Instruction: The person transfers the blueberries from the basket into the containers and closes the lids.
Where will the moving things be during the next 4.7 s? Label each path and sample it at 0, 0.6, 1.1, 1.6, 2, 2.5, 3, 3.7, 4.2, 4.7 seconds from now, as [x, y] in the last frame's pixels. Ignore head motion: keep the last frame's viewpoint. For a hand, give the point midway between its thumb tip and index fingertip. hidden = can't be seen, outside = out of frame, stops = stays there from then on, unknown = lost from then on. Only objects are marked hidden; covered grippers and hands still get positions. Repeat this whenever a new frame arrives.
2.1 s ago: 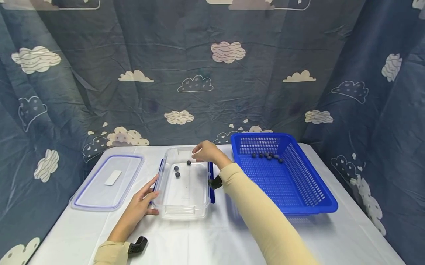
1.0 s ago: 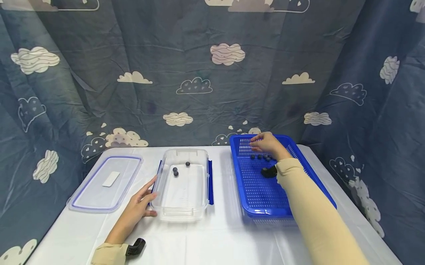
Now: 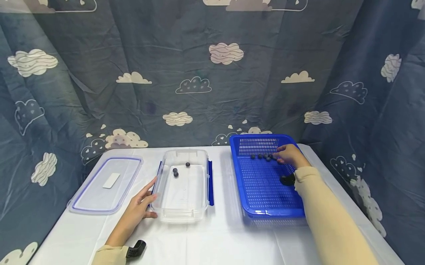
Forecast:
blueberry: hidden hidden hidden [274, 161] [274, 161] [274, 160] [271, 159] [265, 155] [258, 152] [249, 150]
right hand: [281, 152] [280, 158] [279, 160] [280, 163] [281, 164] [279, 162] [276, 160] [271, 155] [264, 151] [256, 149]

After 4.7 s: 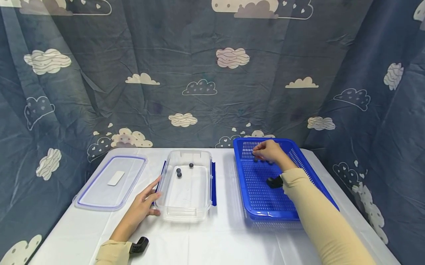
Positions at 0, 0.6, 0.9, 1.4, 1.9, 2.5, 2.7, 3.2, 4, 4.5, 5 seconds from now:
blueberry: [253, 152] [239, 150] [230, 151] [212, 157] [198, 161] [188, 166] [187, 166] [170, 190] stops
right hand: [259, 152] [245, 150] [236, 150] [222, 154] [208, 159] [199, 164] [198, 165] [197, 163] [205, 159] [214, 154] [227, 149]

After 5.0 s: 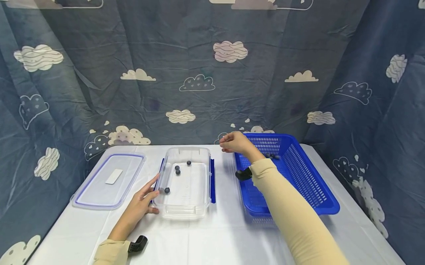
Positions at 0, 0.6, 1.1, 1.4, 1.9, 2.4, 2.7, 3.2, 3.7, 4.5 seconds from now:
right hand: [226, 145] [240, 143] [254, 147] [258, 150] [260, 154] [260, 156] [259, 155] [258, 157] [257, 159] [257, 154]

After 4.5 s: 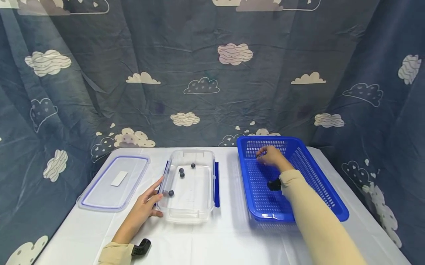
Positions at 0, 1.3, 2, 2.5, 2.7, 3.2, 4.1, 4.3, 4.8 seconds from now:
blueberry: [258, 156] [248, 147] [231, 148] [217, 150] [212, 152] [201, 156] [197, 166] stops
right hand: [262, 157] [253, 148] [237, 148] [223, 151] [218, 153] [208, 156] [206, 157] [206, 156] [212, 154]

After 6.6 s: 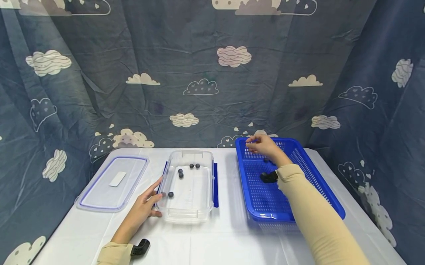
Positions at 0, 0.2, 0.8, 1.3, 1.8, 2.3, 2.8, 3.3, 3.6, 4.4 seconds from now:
blueberry: [266, 160] [266, 160] [266, 160] [266, 160] [263, 158] [262, 159] [261, 161] [261, 162] [259, 160] [257, 154]
right hand: [253, 144] [257, 146] [268, 152] [268, 157] [268, 159] [267, 160] [266, 164] [266, 164] [264, 162] [263, 155]

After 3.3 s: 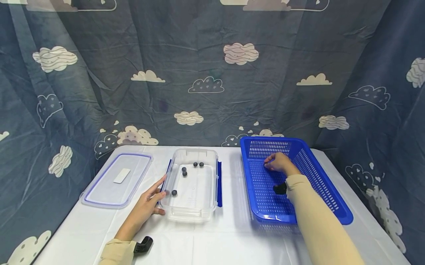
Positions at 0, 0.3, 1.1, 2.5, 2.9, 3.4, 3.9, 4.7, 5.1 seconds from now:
blueberry: [266, 163] [264, 160] [263, 154] [239, 148] [223, 149] [209, 152] [196, 161] [187, 174] [187, 178]
right hand: [271, 165] [269, 162] [268, 155] [244, 148] [229, 150] [215, 152] [203, 161] [195, 174] [194, 174]

